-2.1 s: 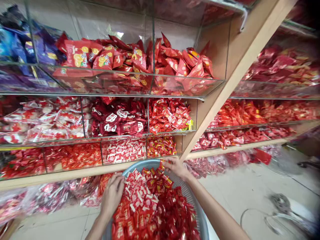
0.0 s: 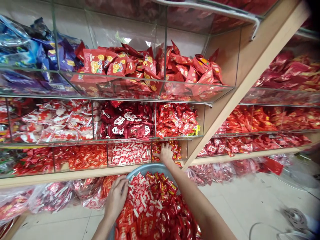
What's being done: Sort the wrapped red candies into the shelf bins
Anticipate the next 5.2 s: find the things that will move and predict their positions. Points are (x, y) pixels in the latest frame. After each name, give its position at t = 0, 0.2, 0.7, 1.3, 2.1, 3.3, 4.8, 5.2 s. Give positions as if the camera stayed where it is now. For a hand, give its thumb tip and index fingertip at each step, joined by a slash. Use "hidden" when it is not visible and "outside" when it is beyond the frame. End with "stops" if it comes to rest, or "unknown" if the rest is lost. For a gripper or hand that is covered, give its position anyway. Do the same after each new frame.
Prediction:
small red and gold wrapped candies: hidden hidden hidden hidden (166, 177) (172, 179) (192, 187) (187, 187)
left hand: (128, 184)/(129, 181) (128, 184)/(129, 181) (128, 184)/(129, 181) (128, 184)/(129, 181) (128, 184)/(130, 181) (128, 184)/(130, 181) (170, 184)/(170, 191) (170, 179)/(173, 178)
right hand: (155, 154)/(162, 144) (158, 154)/(162, 145) (160, 154)/(163, 146) (165, 148)/(165, 146) (161, 181)/(160, 177) (168, 183)/(167, 179) (189, 188)/(187, 186) (184, 189)/(185, 188)

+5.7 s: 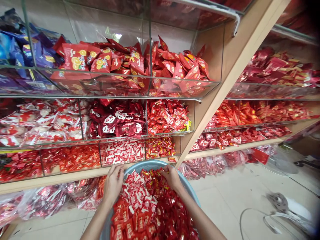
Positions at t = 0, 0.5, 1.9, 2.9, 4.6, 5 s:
small red and gold wrapped candies: (164, 170) (169, 169) (164, 170) (158, 149) hidden hidden
left hand: (123, 170)/(126, 166) (121, 178)/(122, 174) stops
right hand: (161, 171)/(164, 172) (165, 169)/(166, 171) (165, 172)/(163, 167) (156, 153)/(157, 148) (148, 187)/(146, 181) (149, 174)/(151, 174)

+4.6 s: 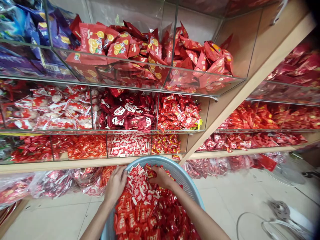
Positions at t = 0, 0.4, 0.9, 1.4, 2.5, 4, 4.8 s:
red and gold wrapped candy: hidden (155, 166) (158, 164) (157, 151) hidden hidden hidden
right hand: (152, 181)/(150, 175) (153, 168)/(155, 168) (157, 167)/(157, 160) (155, 150)/(160, 157) (168, 170)/(167, 167) (164, 149)/(161, 143) (165, 141)/(163, 139)

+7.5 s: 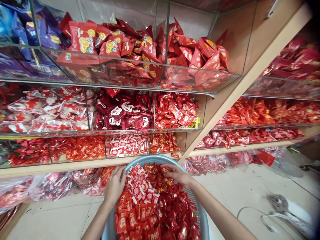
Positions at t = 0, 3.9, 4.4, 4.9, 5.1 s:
red and gold wrapped candy: hidden hidden hidden (182, 160) (172, 149)

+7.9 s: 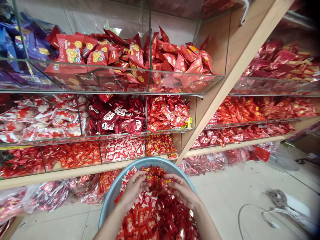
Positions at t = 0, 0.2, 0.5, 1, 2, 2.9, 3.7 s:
small red and yellow wrapped candies: (167, 181) (171, 180) (170, 179) (170, 179) (165, 178) (151, 166) (151, 143)
left hand: (146, 175)/(147, 174) (147, 175)/(146, 174) (149, 177)/(148, 177) (155, 184)/(157, 180) (149, 172)/(150, 167) (120, 174)/(121, 170) (120, 177)/(122, 172)
right hand: (169, 184)/(166, 177) (172, 180)/(169, 174) (172, 180)/(170, 174) (171, 178)/(169, 173) (167, 181)/(166, 173) (148, 168)/(149, 164) (149, 146)/(152, 140)

